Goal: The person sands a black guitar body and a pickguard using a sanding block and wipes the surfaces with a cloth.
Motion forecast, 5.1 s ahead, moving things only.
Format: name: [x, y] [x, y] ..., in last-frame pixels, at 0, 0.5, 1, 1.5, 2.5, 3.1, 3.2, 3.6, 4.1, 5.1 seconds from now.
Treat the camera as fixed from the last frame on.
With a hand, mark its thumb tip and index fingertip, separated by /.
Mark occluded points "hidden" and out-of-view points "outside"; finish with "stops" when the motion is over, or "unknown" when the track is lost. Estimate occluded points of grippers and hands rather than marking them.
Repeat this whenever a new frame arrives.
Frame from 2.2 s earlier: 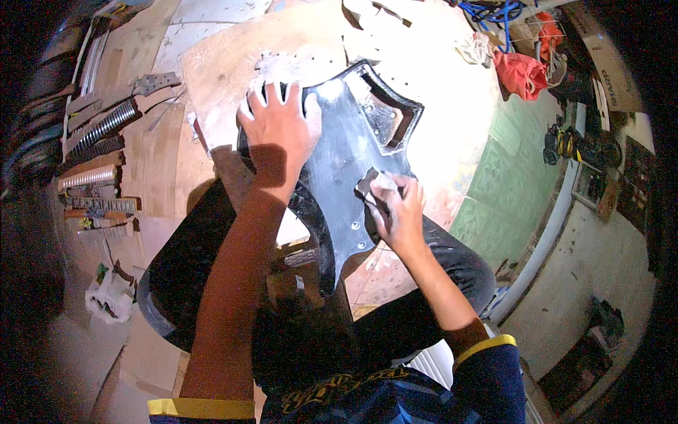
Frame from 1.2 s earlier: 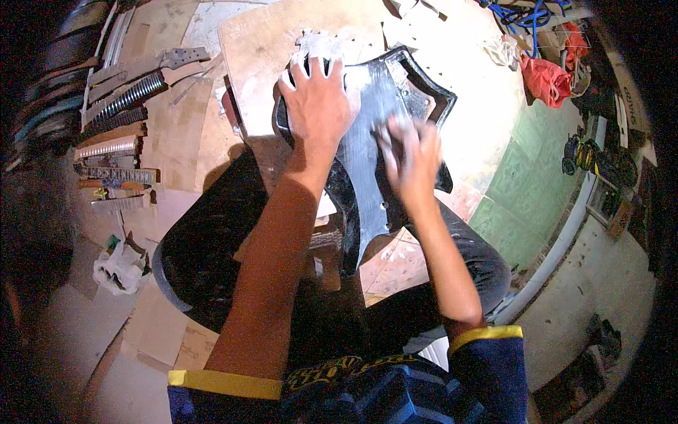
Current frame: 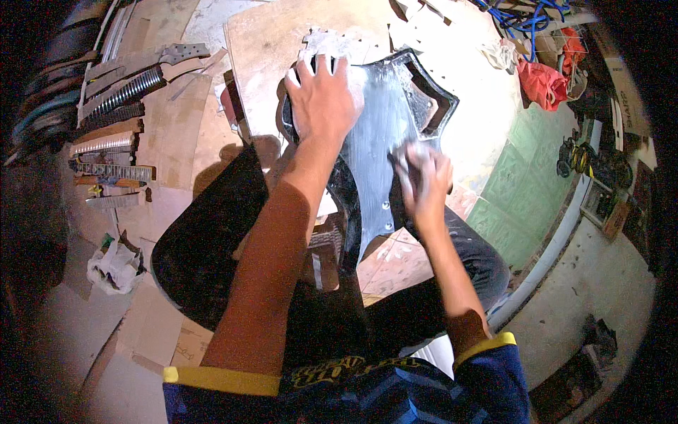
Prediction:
black guitar body: [368, 143] [373, 141] [379, 139] [380, 137] [368, 140] [364, 133] [366, 137] [371, 141] [371, 142] [369, 148]
sanding block: [406, 161] [405, 158] [402, 125] [391, 84] [371, 72] [401, 148] [389, 108] [402, 127] [398, 86] [408, 98]
left hand: [348, 83]/[336, 58] [342, 86]/[336, 58] [341, 86]/[338, 58] [342, 86]/[334, 60] [324, 81]/[311, 58] [322, 76]/[310, 59] [331, 79]/[320, 58] [343, 83]/[335, 60] [355, 80]/[353, 58] [357, 78]/[354, 56]
right hand: [398, 155]/[408, 138] [400, 161]/[405, 142] [390, 125]/[398, 107] [389, 97]/[392, 81] [369, 92]/[371, 78] [392, 151]/[390, 132] [384, 110]/[385, 93] [394, 126]/[398, 109] [401, 99]/[407, 80] [405, 114]/[411, 96]

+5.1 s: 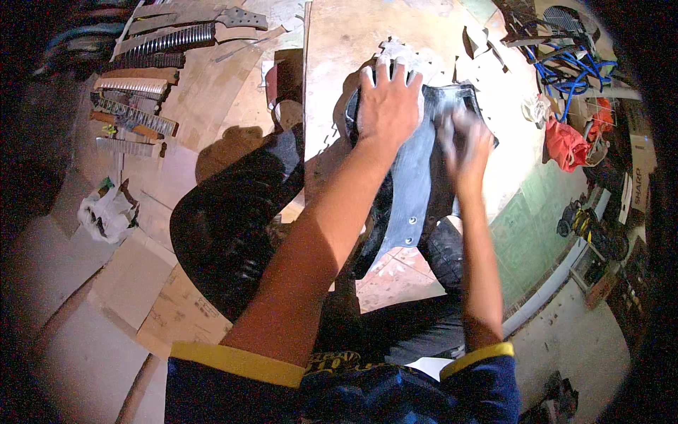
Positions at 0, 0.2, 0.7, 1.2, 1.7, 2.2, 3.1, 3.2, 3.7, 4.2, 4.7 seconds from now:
black guitar body: [413, 161] [415, 164] [433, 173] stops
sanding block: [450, 125] [428, 220] [533, 222] [525, 199] [530, 204] [528, 202] [526, 204] [531, 207] [533, 206] stops
left hand: [411, 94]/[413, 73] [406, 96]/[403, 71] [428, 155]/[428, 126] [421, 134]/[428, 96] [420, 153]/[431, 112] [411, 213]/[418, 176] [416, 135]/[411, 94] [409, 132]/[402, 90] [394, 155]/[392, 106] [387, 160]/[384, 108] [392, 200]/[409, 151]
right hand: [443, 139]/[454, 124] [432, 230]/[443, 213] [523, 222]/[544, 207] [515, 205]/[537, 191] [519, 209]/[542, 195] [518, 206]/[543, 191] [516, 210]/[540, 196] [519, 210]/[543, 197] [521, 213]/[545, 199] stops

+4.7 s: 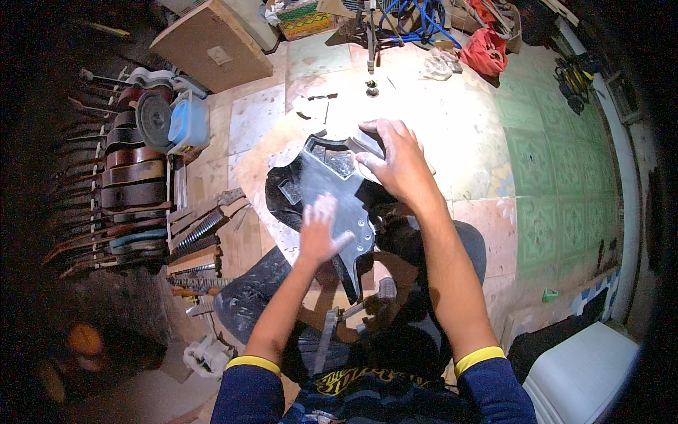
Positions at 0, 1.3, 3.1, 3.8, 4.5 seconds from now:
sanding block: [364, 143] [367, 141] [370, 138] [369, 140] [382, 137]
left hand: [351, 236]/[331, 200] [343, 223]/[319, 195] [340, 238]/[318, 209] [345, 232]/[320, 201] [394, 218]/[369, 179]
right hand: [361, 159]/[363, 127] [363, 156]/[367, 124] [367, 151]/[372, 119] [365, 154]/[369, 122] [379, 151]/[383, 120]

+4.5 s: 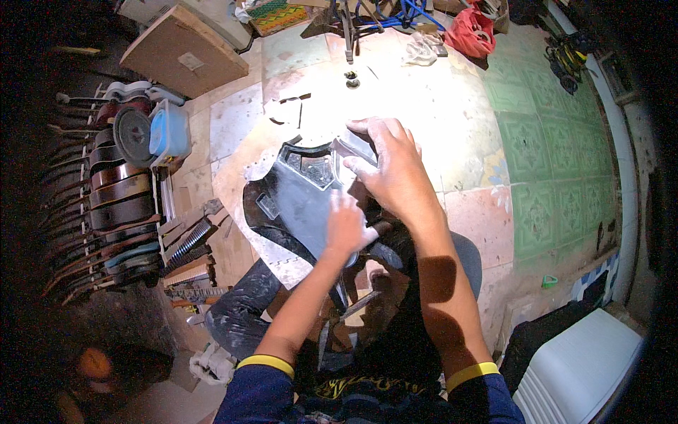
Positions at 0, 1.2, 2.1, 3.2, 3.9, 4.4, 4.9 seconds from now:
black guitar body: [307, 207] [302, 223] [302, 225] [290, 234] stops
sanding block: [354, 147] [359, 181] [347, 166] [341, 173] [323, 188] [345, 159] [306, 203]
left hand: [380, 221]/[350, 182] [269, 239]/[251, 251] [288, 223]/[252, 227] stops
right hand: [351, 163]/[353, 127] [349, 191]/[359, 169] [344, 172]/[346, 160] [341, 189]/[338, 177] [325, 194]/[319, 179] [337, 169]/[339, 156] [312, 204]/[305, 186]

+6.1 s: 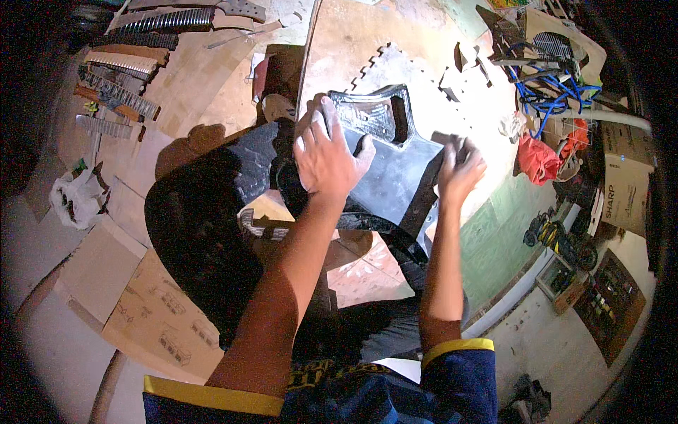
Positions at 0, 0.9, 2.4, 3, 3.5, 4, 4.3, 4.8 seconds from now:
sanding block: [456, 148] [416, 170] [423, 134] [404, 184] [394, 186] [394, 169] [422, 203] [415, 182]
right hand: [446, 154]/[459, 152] [408, 171]/[422, 155] [412, 144]/[426, 132] [399, 180]/[410, 167] [389, 183]/[400, 171] [383, 193]/[397, 172] [414, 206]/[431, 188] [397, 185]/[419, 171]

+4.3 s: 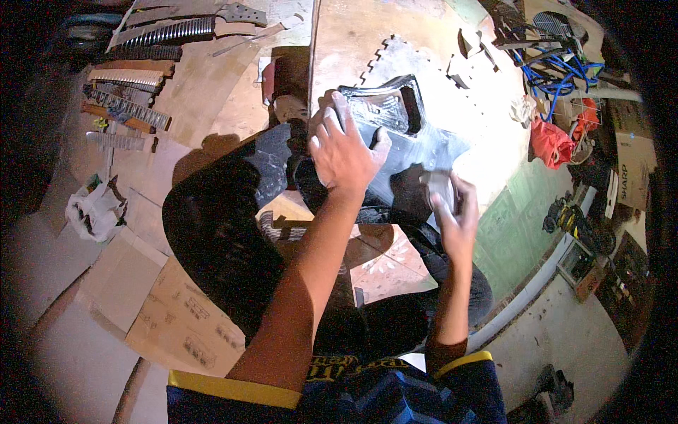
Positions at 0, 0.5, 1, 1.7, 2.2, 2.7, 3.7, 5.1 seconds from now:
sanding block: [440, 192] [431, 171] [417, 155] [465, 141] [412, 162] [475, 141] [444, 170] [437, 156]
right hand: [432, 196]/[447, 176] [413, 176]/[434, 160] [425, 158]/[439, 139] [443, 144]/[449, 130] [423, 161]/[436, 143] [463, 145]/[467, 140] [437, 176]/[448, 163] [442, 156]/[454, 142]

